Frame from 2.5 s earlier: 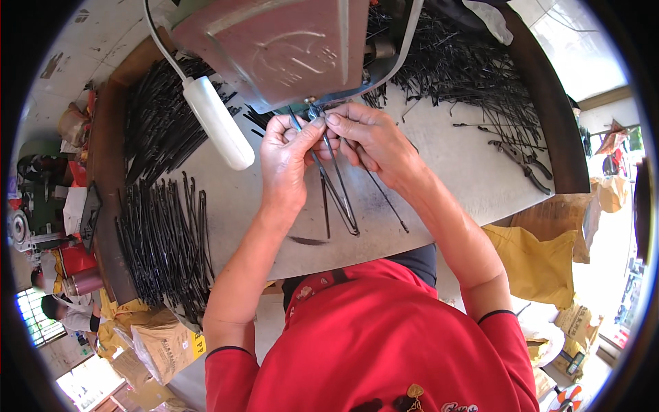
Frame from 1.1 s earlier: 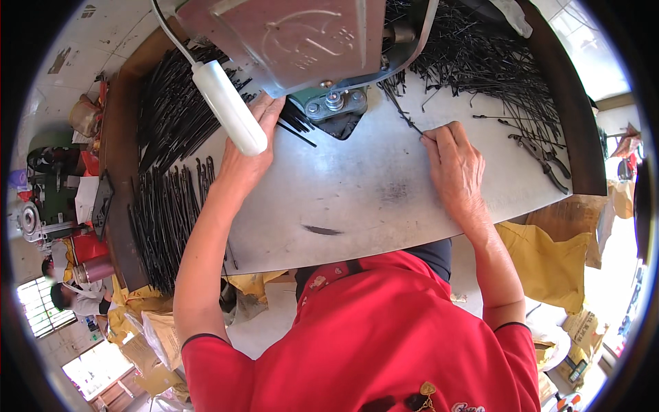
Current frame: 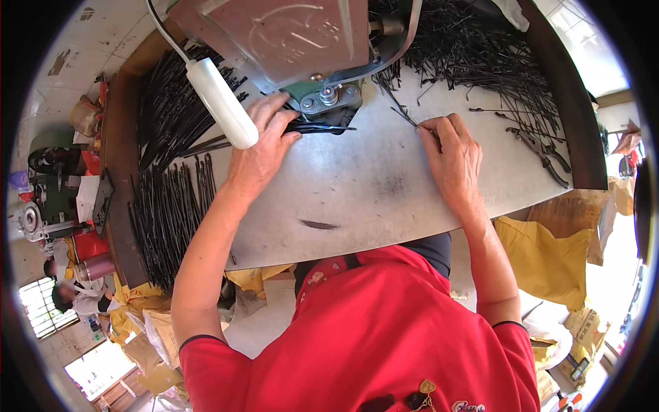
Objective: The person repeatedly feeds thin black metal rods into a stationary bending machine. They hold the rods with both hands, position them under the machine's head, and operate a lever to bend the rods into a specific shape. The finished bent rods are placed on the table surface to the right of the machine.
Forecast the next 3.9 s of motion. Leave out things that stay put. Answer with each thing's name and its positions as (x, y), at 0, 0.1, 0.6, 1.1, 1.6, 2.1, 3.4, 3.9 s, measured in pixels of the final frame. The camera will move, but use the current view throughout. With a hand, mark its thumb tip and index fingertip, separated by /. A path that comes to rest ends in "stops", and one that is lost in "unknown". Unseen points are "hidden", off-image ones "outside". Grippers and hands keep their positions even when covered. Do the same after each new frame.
bunch of short black rods: (312, 127) (311, 125) (361, 139) (333, 147) stops
short black rod: hidden hidden hidden (332, 132) (308, 153) (298, 137) (312, 123) (312, 124)
small thin hooked wire: hidden hidden (421, 113) (414, 141) (399, 146) (357, 130) (337, 105) (337, 105)
left hand: (295, 132)/(294, 108) (294, 132)/(293, 112) (343, 151)/(342, 137) (325, 137)/(327, 129) (306, 152)/(316, 130) (299, 142)/(298, 122) (319, 102)/(319, 92) (321, 102)/(321, 92)
right hand: (425, 131)/(429, 130) (425, 130)/(429, 129) (431, 126)/(435, 125) (432, 142)/(433, 139) (419, 162)/(412, 154) (364, 139)/(362, 130) (348, 117)/(354, 109) (348, 118)/(354, 111)

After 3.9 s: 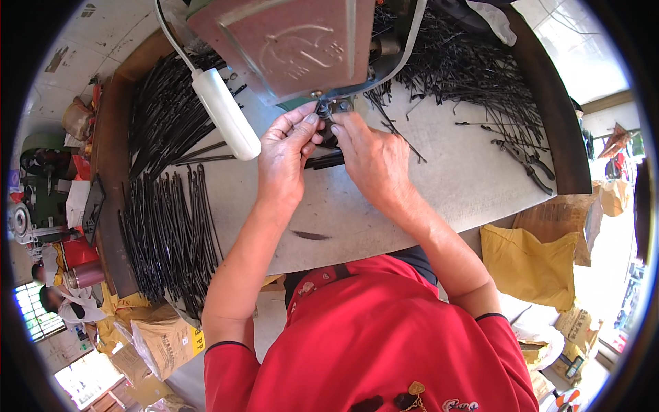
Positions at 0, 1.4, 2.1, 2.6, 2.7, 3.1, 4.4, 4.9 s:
short black rod: (306, 138) hidden (358, 166) (363, 201) (367, 180) (339, 144) (340, 139) (339, 135)
small thin hooked wire: (331, 121) (332, 120) (395, 152) (338, 193) (352, 166) (327, 120) (327, 118) hidden
long black channel rib: hidden hidden (208, 161) (252, 169) (262, 171) (306, 179) (304, 181) (314, 176)
left hand: (315, 117)/(315, 107) (312, 116)/(314, 109) (326, 171)/(328, 159) (250, 118)/(259, 105) (269, 109)/(275, 95) (310, 125)/(310, 112) (315, 118)/(315, 108) (314, 119)/(316, 110)
right hand: (341, 133)/(346, 126) (340, 128)/(343, 126) (384, 159)/(376, 147) (359, 205)/(357, 192) (359, 173)/(360, 177) (335, 128)/(329, 133) (333, 126)/(330, 126) (335, 125)/(332, 128)

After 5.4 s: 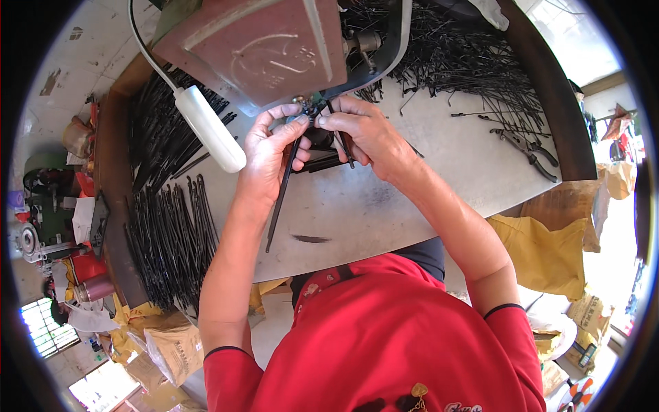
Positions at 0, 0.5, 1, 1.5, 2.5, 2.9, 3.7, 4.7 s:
short black rod: (342, 135) (314, 138) (331, 149) (287, 120) (295, 108) (257, 166) (304, 151) (302, 146)
long black channel rib: (283, 187) (317, 198) (313, 174) (310, 112) (325, 103) (272, 186) (297, 182) (290, 182)
long thin black rod: (487, 113) (487, 113) (487, 113) (487, 113) (487, 113) (484, 115) (358, 185) (366, 181)
left hand: (303, 119)/(295, 111) (317, 172)/(311, 155) (322, 178)/(319, 160) (274, 122)/(266, 120) (259, 117)/(255, 110) (235, 119)/(243, 114) (307, 116)/(304, 114) (305, 114)/(303, 112)
right hand: (326, 119)/(328, 128) (307, 144)/(309, 136) (330, 151)/(332, 151) (366, 98)/(351, 100) (364, 84)/(352, 89) (476, 121)/(470, 111) (328, 118)/(326, 124) (321, 112)/(316, 121)

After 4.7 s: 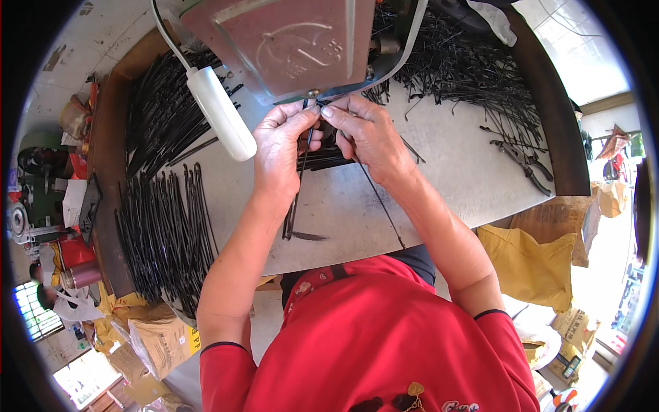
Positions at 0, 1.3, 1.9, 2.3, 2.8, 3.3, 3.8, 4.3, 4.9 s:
short black rod: (308, 142) (342, 150) (339, 152) (344, 154) (340, 152) (331, 150) (310, 177) hidden hidden
long black channel rib: (295, 177) (334, 171) (332, 171) (337, 172) (334, 172) (323, 176) (301, 202) hidden hidden
long thin black rod: (371, 182) (375, 176) (369, 180) (374, 183) (374, 183) (375, 178) (364, 200) hidden hidden
left hand: (313, 110)/(311, 109) (324, 114)/(309, 119) (319, 115)/(306, 121) (326, 116)/(311, 122) (323, 116)/(308, 122) (320, 112)/(303, 118) (299, 136)/(285, 139) (238, 173)/(234, 155) (298, 151)/(301, 143)
right hand: (330, 110)/(323, 118) (339, 118)/(327, 123) (336, 120)/(323, 123) (342, 120)/(329, 122) (338, 120)/(326, 123) (336, 116)/(325, 124) (323, 140)/(312, 145) (425, 151)/(425, 148) (415, 155)/(415, 144)

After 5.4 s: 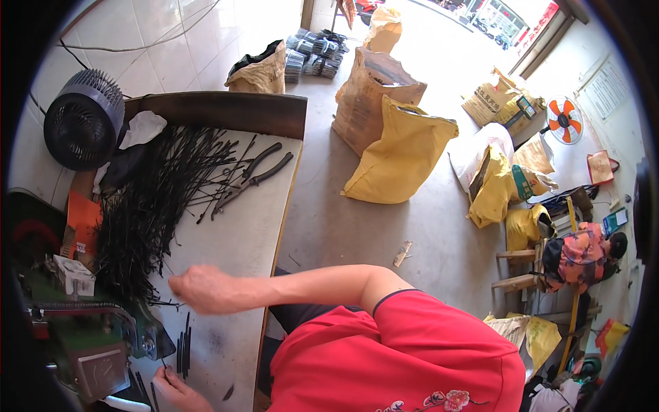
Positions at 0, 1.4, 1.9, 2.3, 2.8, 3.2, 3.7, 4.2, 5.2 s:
short black rod: (165, 368) (168, 373) (162, 376) (146, 364) (151, 358) (157, 353) (157, 352) (158, 354) (169, 362)
left hand: (167, 371)/(162, 367) (166, 366)/(160, 362) (168, 370)/(161, 364) (150, 359)/(140, 353) (156, 354)/(145, 347) (152, 352)/(147, 345) stops
right hand: (187, 306)/(185, 301) outside outside (174, 359)/(171, 352) (181, 352)/(167, 344) (168, 341)/(158, 336) (168, 337)/(157, 332) stops

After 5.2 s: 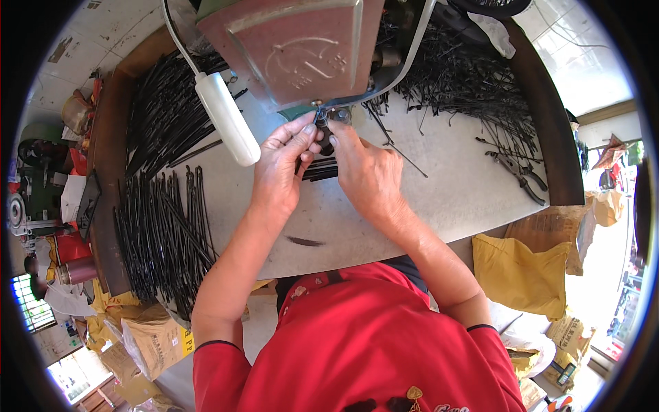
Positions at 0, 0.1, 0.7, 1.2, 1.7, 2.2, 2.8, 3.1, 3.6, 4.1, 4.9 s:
short black rod: (303, 151) (303, 155) (307, 134) (309, 132) (322, 148) (335, 165) (387, 210) (351, 220) (392, 188) (341, 147) (341, 147)
small thin hooked wire: hidden hidden hidden hidden hidden hidden hidden (333, 217) (376, 179) (329, 126) (331, 125)
long black channel rib: (196, 152) (196, 152) (196, 152) (196, 152) (196, 152) (196, 152) (196, 152) (196, 152) (182, 162) (294, 182) (303, 182)
pile of folded black ribs: (162, 237) (162, 237) (162, 237) (162, 237) (162, 237) (162, 237) (149, 251) (140, 242) (160, 240) stops
left hand: (312, 126)/(314, 117) (313, 127)/(315, 118) (309, 124)/(312, 116) (312, 124)/(312, 115) (313, 128)/(314, 116) (328, 132)/(325, 130) (207, 226)/(183, 201) (170, 241)/(162, 216) (226, 138)/(226, 128) (311, 127)/(312, 117) (312, 122)/(313, 113)
right hand: (344, 147)/(340, 124) (344, 147)/(340, 126) (347, 153)/(339, 132) (347, 151)/(340, 123) (349, 145)/(345, 136) (350, 146)/(343, 139) (389, 202)/(370, 160) (359, 221)/(347, 212) (385, 195)/(385, 183) (338, 138)/(327, 137) (337, 138)/(328, 135)

